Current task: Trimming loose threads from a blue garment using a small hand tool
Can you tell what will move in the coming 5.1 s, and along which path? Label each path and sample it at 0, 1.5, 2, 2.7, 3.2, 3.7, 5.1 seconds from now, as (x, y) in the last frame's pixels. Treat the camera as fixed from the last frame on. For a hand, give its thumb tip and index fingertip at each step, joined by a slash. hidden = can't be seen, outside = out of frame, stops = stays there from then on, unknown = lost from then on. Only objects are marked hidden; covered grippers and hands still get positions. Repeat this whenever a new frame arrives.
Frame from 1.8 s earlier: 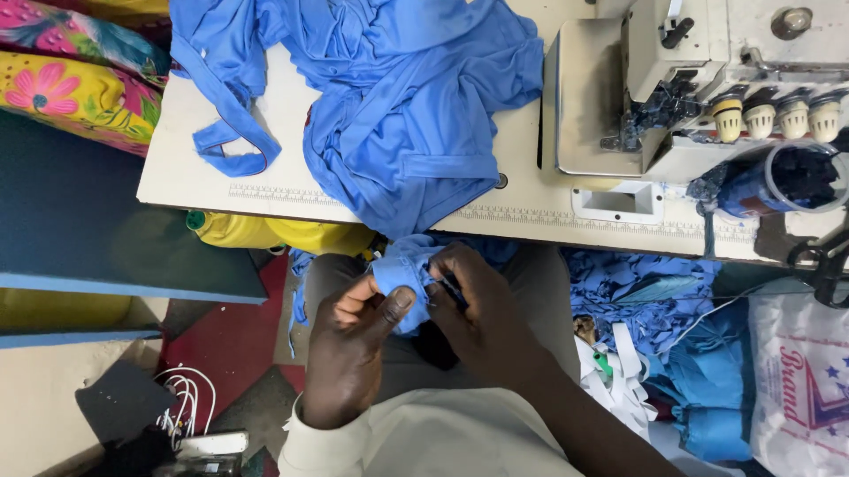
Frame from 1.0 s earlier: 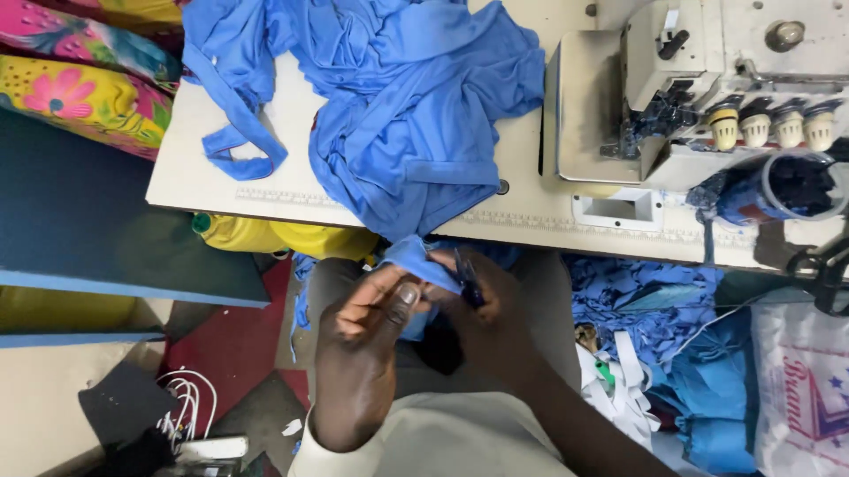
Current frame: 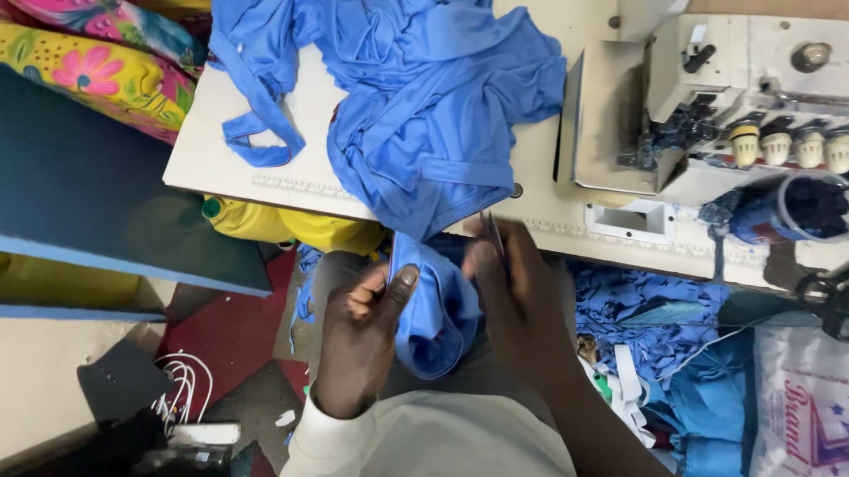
blue garment with a narrow band: (432, 302) (444, 286) (441, 304) (429, 303) (423, 279) (431, 268) (429, 292)
small thread snips: (494, 238) (482, 249) (471, 272) (478, 288) (442, 284) (452, 282) (464, 271)
left hand: (413, 272)/(417, 297) (427, 299)/(444, 287) (426, 285)/(440, 278) (404, 272)/(415, 265) (406, 268)/(410, 279) (413, 277)/(417, 277) (403, 267)/(409, 268)
right hand: (482, 250)/(468, 234) (485, 266)/(459, 313) (451, 274)/(446, 270) (447, 286)/(443, 278) (436, 296)/(430, 317) (442, 294)/(434, 317) (436, 273)/(452, 283)

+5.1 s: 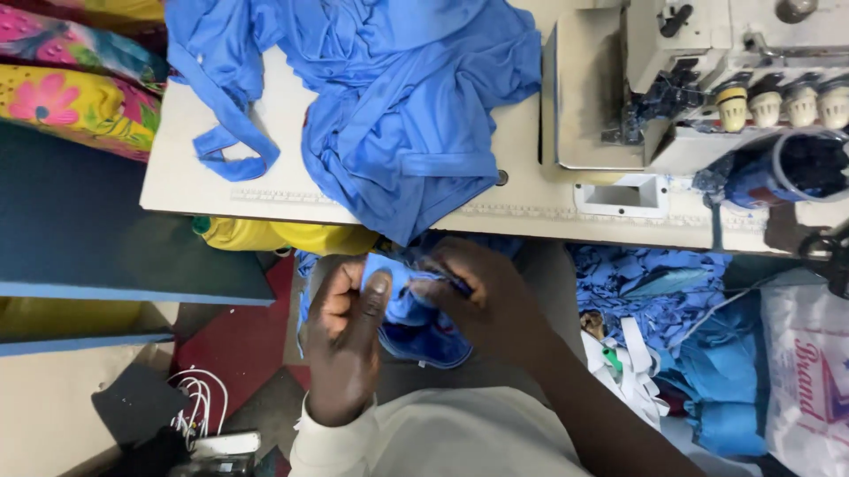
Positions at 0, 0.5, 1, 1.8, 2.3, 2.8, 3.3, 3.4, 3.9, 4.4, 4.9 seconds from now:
blue garment with a narrow band: (411, 302) (426, 309) (428, 308) (412, 315) (381, 304) (377, 301) (379, 271) (381, 273) (405, 306) (410, 269) (411, 267)
small thread snips: (446, 276) (471, 267) (503, 258) (443, 282) (468, 293) (428, 304) (436, 274) (435, 274) (442, 266) (424, 300) (430, 300)
left hand: (380, 280)/(388, 279) (388, 277)/(402, 281) (359, 268)/(378, 278) (394, 276)/(402, 291) (210, 259)/(246, 275) (343, 256)/(371, 277) (398, 282)/(404, 276) (394, 278)/(399, 265) (383, 275)/(400, 280) stops
right hand: (415, 282)/(435, 288) (442, 262)/(432, 259) (464, 258)/(463, 248) (412, 293)/(410, 289) (438, 302)/(437, 300) (395, 322)/(398, 289) (405, 287)/(415, 282) (402, 290)/(409, 287) (410, 292)/(412, 295) (443, 310)/(409, 327) (445, 293)/(399, 309)

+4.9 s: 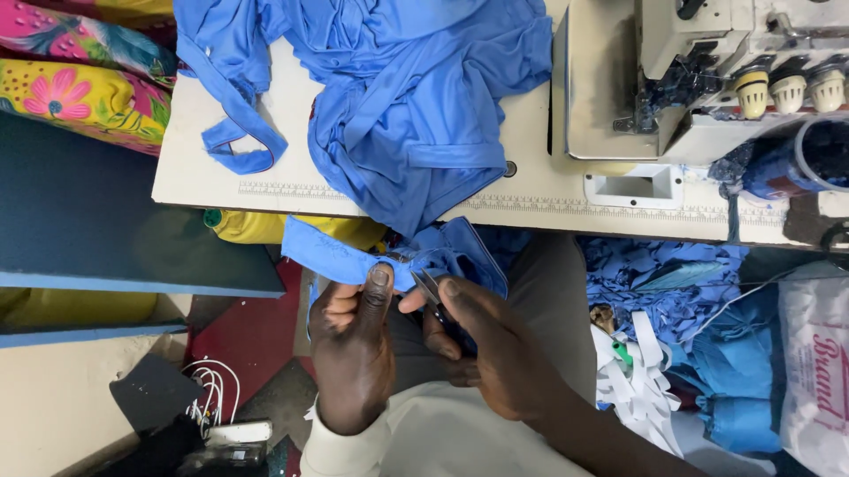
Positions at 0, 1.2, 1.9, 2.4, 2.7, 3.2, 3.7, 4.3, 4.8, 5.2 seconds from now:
blue garment with a narrow band: (414, 261) (403, 297) (400, 298) (403, 293) (419, 295) (411, 261) (418, 259) (426, 254) (412, 287) (416, 310)
small thread snips: (434, 294) (434, 272) (433, 266) (439, 266) (451, 255) (420, 291) (422, 285) (433, 265) (442, 274) (442, 264)
left hand: (382, 269)/(399, 278) (384, 276)/(384, 267) (362, 261)/(379, 268) (373, 264)/(392, 283) (397, 275)/(405, 277) (383, 267)/(397, 277) (386, 273)/(405, 268) (415, 286)/(428, 272) (382, 274)/(387, 264) (402, 274)/(407, 269)
right hand: (448, 287)/(402, 304) (411, 284)/(409, 269) (405, 284)/(417, 291) (412, 279)/(419, 288) (425, 273)/(426, 282) (429, 305)/(409, 304) (427, 298)/(410, 299) (441, 263)/(445, 310) (418, 284)/(425, 268) (416, 278)/(422, 285)

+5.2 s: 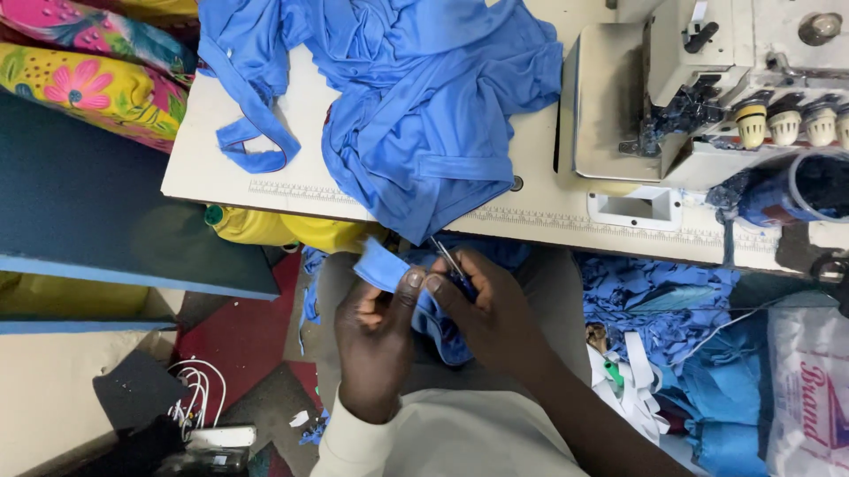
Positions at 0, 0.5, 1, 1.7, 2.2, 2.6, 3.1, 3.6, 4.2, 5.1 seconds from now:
blue garment with a narrow band: (427, 311) (406, 302) (411, 301) (416, 303) (426, 265) (431, 261) (434, 263) (429, 278) (427, 303) (426, 282)
small thread snips: (455, 268) (456, 285) (444, 281) (449, 271) (430, 294) (434, 288) (442, 271) (466, 275) (450, 275) (476, 269)
left hand: (415, 276)/(420, 272) (335, 260)/(351, 272) (383, 272)/(388, 277) (397, 276)/(397, 275) (396, 267)/(408, 275) (400, 271)/(411, 265) (427, 279)/(434, 267) (399, 275)/(405, 274) (415, 280)/(421, 281) (387, 265)/(394, 268)
right hand: (431, 279)/(434, 287) (435, 295)/(443, 305) (420, 287)/(425, 289) (420, 283)/(420, 290) (444, 305)/(413, 308) (447, 299)/(414, 300) (448, 277)/(450, 307) (437, 287)/(446, 264) (435, 276)/(447, 291) (456, 264)/(448, 265)

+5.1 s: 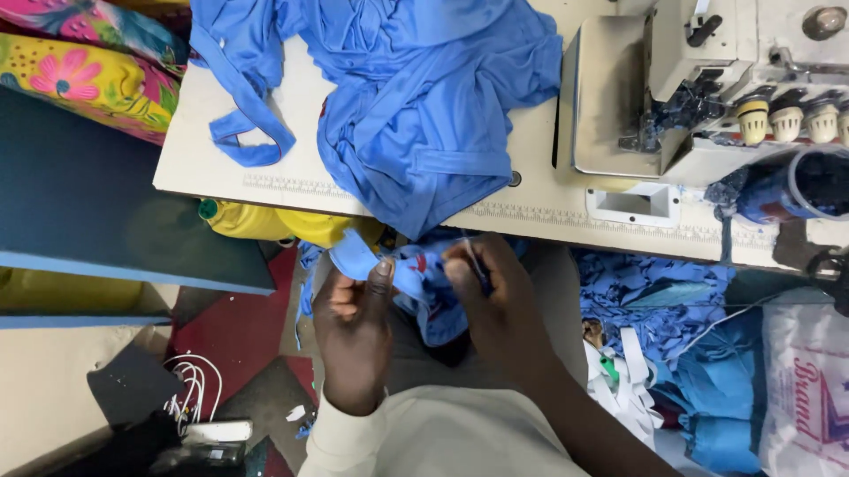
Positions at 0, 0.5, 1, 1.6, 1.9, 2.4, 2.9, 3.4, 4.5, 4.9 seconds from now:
blue garment with a narrow band: (424, 281) (423, 258) (428, 256) (426, 260) (416, 288) (411, 295) (414, 299) (408, 294) (411, 266) (415, 261)
small thread snips: (476, 268) (424, 283) (425, 278) (441, 263) (458, 279) (442, 278) (448, 288) (454, 287) (431, 270) (414, 287)
left hand: (385, 264)/(393, 267) (389, 265)/(394, 263) (390, 267)/(409, 279) (404, 278)/(401, 264) (387, 273)/(389, 266) (398, 276)/(396, 266) (406, 277)/(402, 269) (378, 266)/(377, 277) (383, 262)/(399, 269) (384, 267)/(396, 273)
right hand: (455, 263)/(447, 264) (431, 297)/(402, 293) (433, 294)/(404, 288) (452, 272)/(434, 307) (425, 290)/(434, 266) (419, 294)/(424, 299) (420, 292)/(434, 305) (420, 297)/(415, 297) (459, 293)/(425, 302) (422, 299)/(403, 297)

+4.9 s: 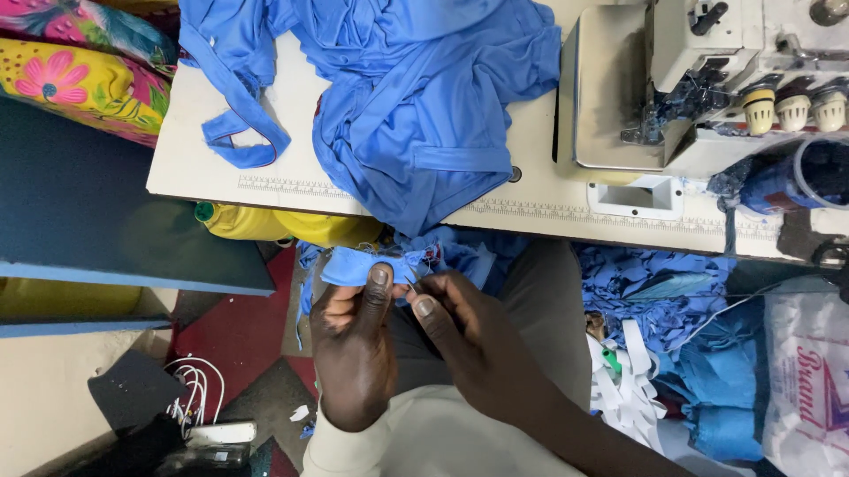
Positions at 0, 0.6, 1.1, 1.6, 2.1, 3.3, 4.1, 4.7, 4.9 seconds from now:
blue garment with a narrow band: (414, 262) (423, 258) (421, 279) (407, 289) (395, 290) (406, 272) (410, 267) (424, 263) (426, 263)
small thread snips: (414, 289) (425, 277) (499, 262) (436, 270) (447, 273) (432, 279) (418, 287) (434, 287) (435, 287)
left hand: (382, 269)/(394, 275) (398, 277)/(410, 275) (379, 272)/(394, 284) (388, 275)/(393, 272) (344, 250)/(336, 239) (381, 265)/(397, 264) (384, 267)/(401, 277) (396, 273)/(413, 286) (397, 276)/(411, 274)
right hand: (422, 301)/(402, 299) (429, 289)/(412, 303) (454, 271)/(470, 253) (414, 283)/(422, 291) (419, 293)/(429, 303) (448, 293)/(420, 291) (424, 301)/(413, 312) (426, 301)/(432, 312) (424, 301)/(440, 322)

